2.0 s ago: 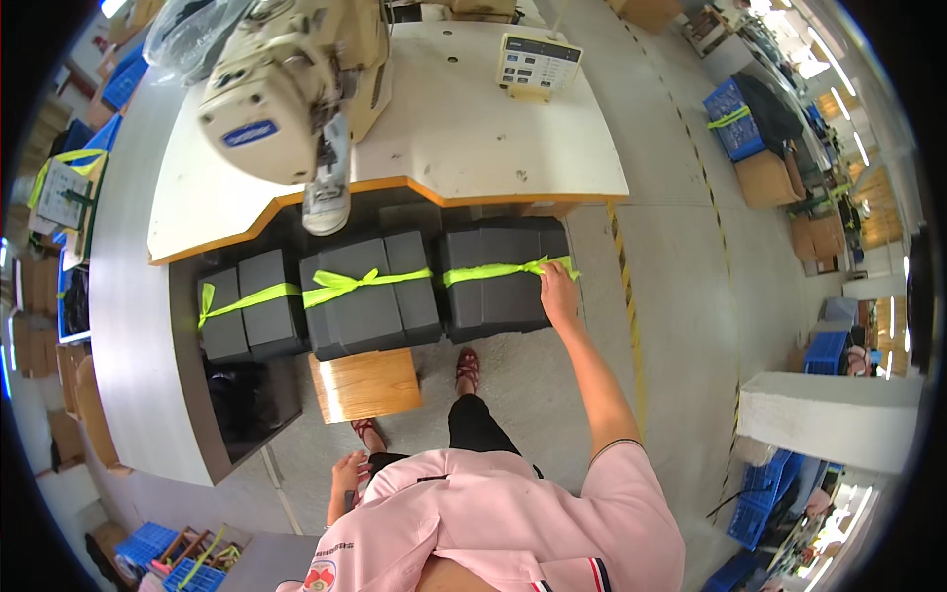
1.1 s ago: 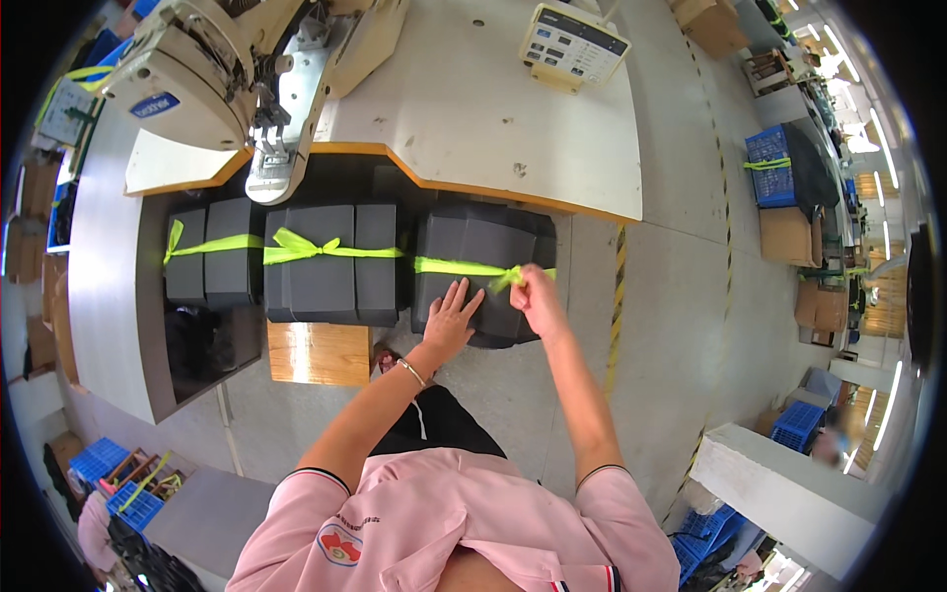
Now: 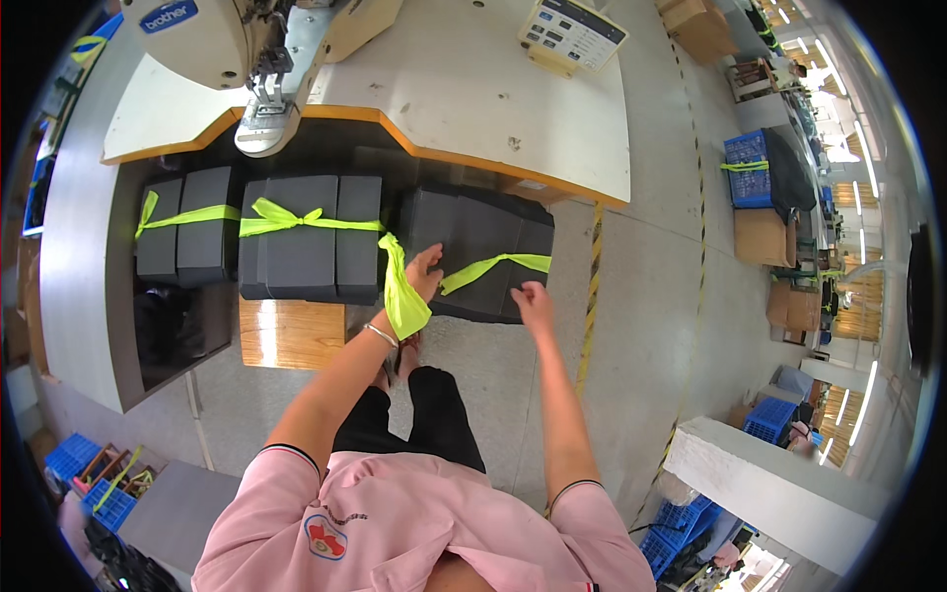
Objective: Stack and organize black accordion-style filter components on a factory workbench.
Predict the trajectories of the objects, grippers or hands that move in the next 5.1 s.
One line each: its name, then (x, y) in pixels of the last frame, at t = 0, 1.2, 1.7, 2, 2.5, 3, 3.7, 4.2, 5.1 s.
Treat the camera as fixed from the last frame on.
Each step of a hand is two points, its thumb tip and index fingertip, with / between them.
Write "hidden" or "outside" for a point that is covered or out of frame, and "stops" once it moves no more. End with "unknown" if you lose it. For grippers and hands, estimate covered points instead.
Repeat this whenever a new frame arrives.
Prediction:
neon green ribbon: (471, 272) (365, 304) stops
large stack of black sheets: (506, 263) (516, 272) (473, 274) (461, 283) (472, 291) (556, 300) (359, 415) (126, 405) (76, 342)
left hand: (437, 273)/(439, 244) (465, 261)/(457, 252) (501, 299)/(489, 254) (500, 302)/(486, 257) (511, 303)/(492, 257) (566, 345)/(568, 288) (371, 510)/(315, 474) (149, 466)/(109, 456) (83, 394)/(100, 385)
right hand: (512, 289)/(524, 289) (538, 294)/(539, 293) (505, 268)/(489, 275) (488, 259)/(476, 273) (499, 265)/(485, 277) (499, 243)/(477, 243) (324, 302)/(307, 303) (118, 303)/(126, 312) (56, 303)/(70, 276)

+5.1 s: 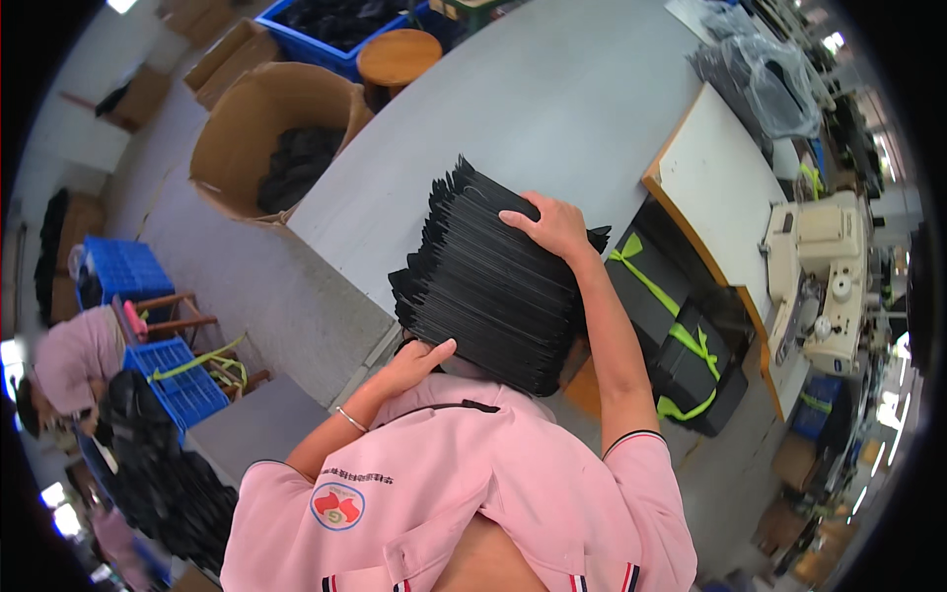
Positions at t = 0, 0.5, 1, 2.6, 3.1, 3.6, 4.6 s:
left hand: (453, 343)/(454, 337) (419, 310)/(424, 305) (532, 207)/(528, 178) (536, 190)/(524, 172) stops
right hand: (501, 215)/(525, 203) (500, 214)/(529, 206) (535, 201)/(548, 188) (500, 404)/(503, 398) (496, 406)/(503, 375) (491, 404)/(494, 382) (493, 398)/(502, 371)

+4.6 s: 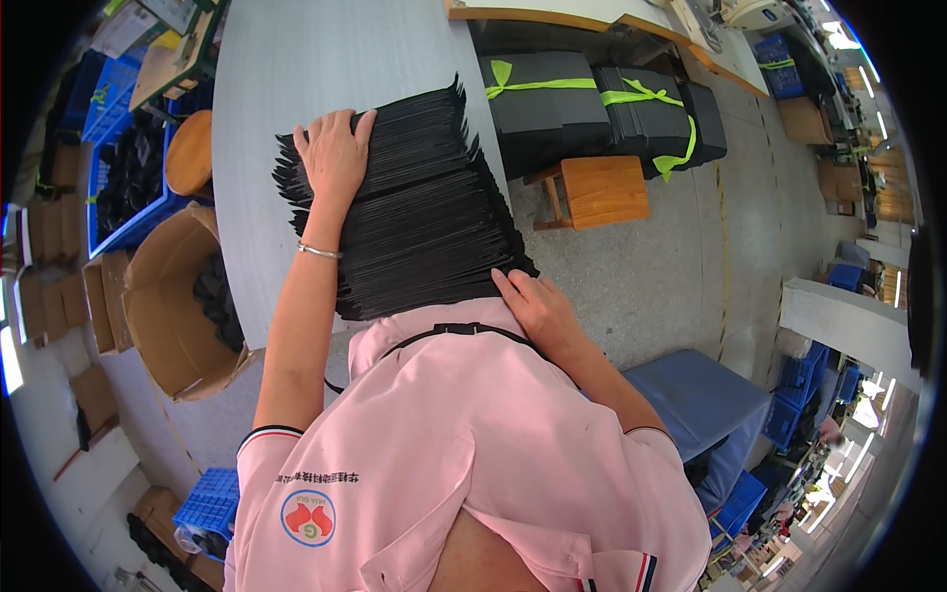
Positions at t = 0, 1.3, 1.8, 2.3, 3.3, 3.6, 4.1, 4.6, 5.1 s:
right hand: (514, 300)/(497, 273) (509, 294)/(484, 269) (511, 293)/(484, 266) (511, 287)/(486, 255) (512, 281)/(486, 240) (509, 280)/(486, 249) stops

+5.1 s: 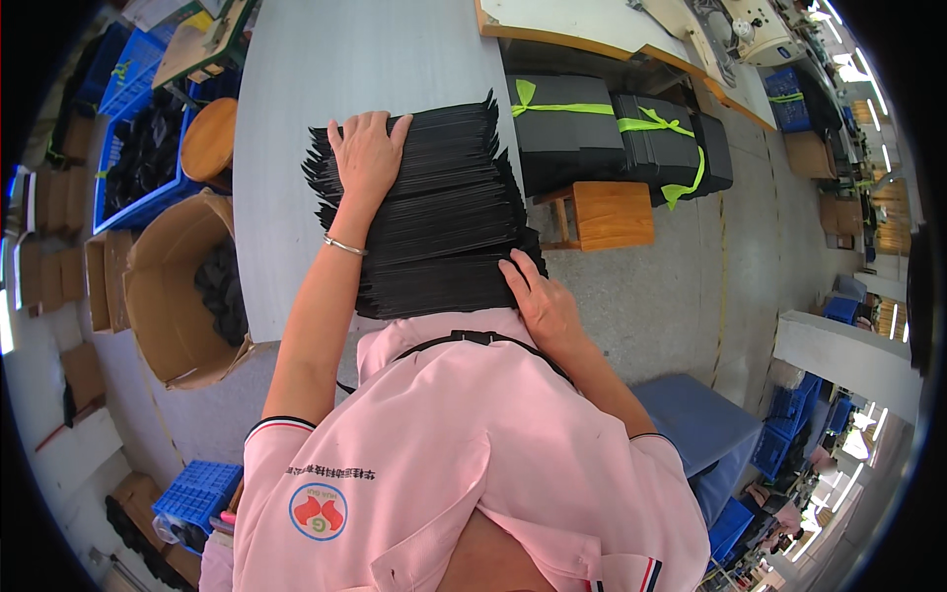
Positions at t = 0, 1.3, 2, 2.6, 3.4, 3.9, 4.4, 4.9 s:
left hand: (407, 121)/(385, 118) (406, 121)/(383, 118) (443, 182)/(410, 112) (442, 169)/(408, 104) unknown
right hand: (526, 295)/(506, 261) (526, 287)/(504, 250) (524, 284)/(503, 250) (509, 296)/(507, 243) (488, 288)/(498, 240) (487, 286)/(498, 240) (488, 284)/(498, 244) (489, 285)/(500, 248)

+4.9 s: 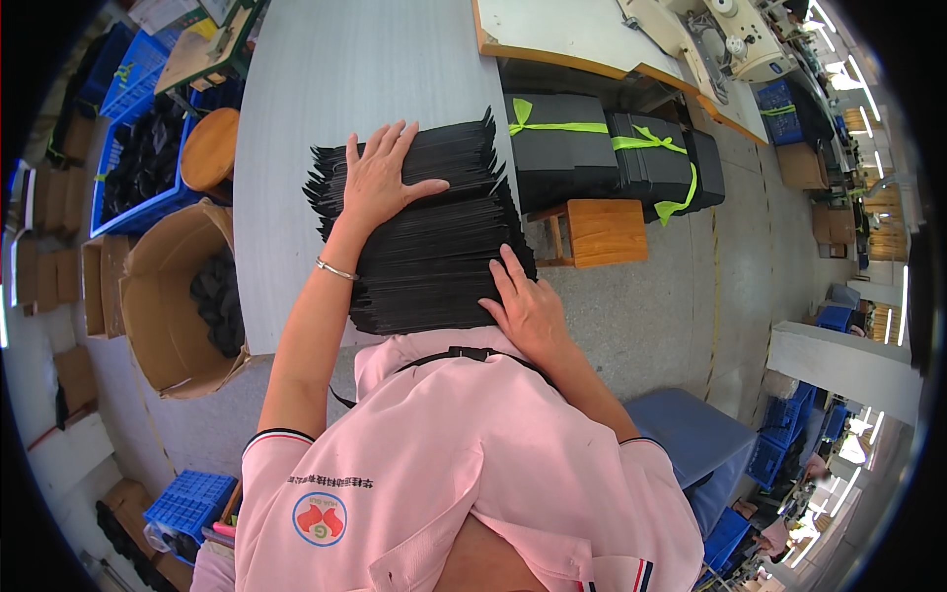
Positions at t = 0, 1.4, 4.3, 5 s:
right hand: (486, 302)/(497, 266) (477, 294)/(490, 256) (461, 281)/(483, 237) (457, 272)/(485, 217)

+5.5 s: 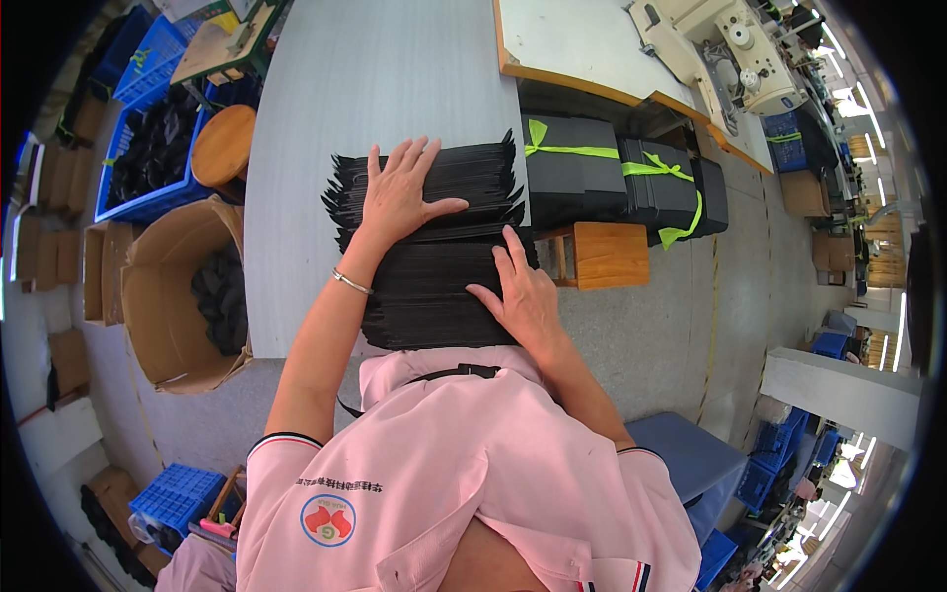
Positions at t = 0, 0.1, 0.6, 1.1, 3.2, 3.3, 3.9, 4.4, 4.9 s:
large stack of black sheets: (435, 249) (435, 249) (437, 255) (443, 285) (436, 280) (437, 279) (438, 243) (415, 138) (398, 126)
right hand: (472, 288)/(501, 250) (472, 289)/(501, 250) (468, 282)/(496, 234) (465, 271)/(492, 237) (480, 263)/(504, 233) (491, 263)/(512, 235) (490, 274)/(481, 277) (404, 171)/(410, 127) (394, 147)/(385, 125)

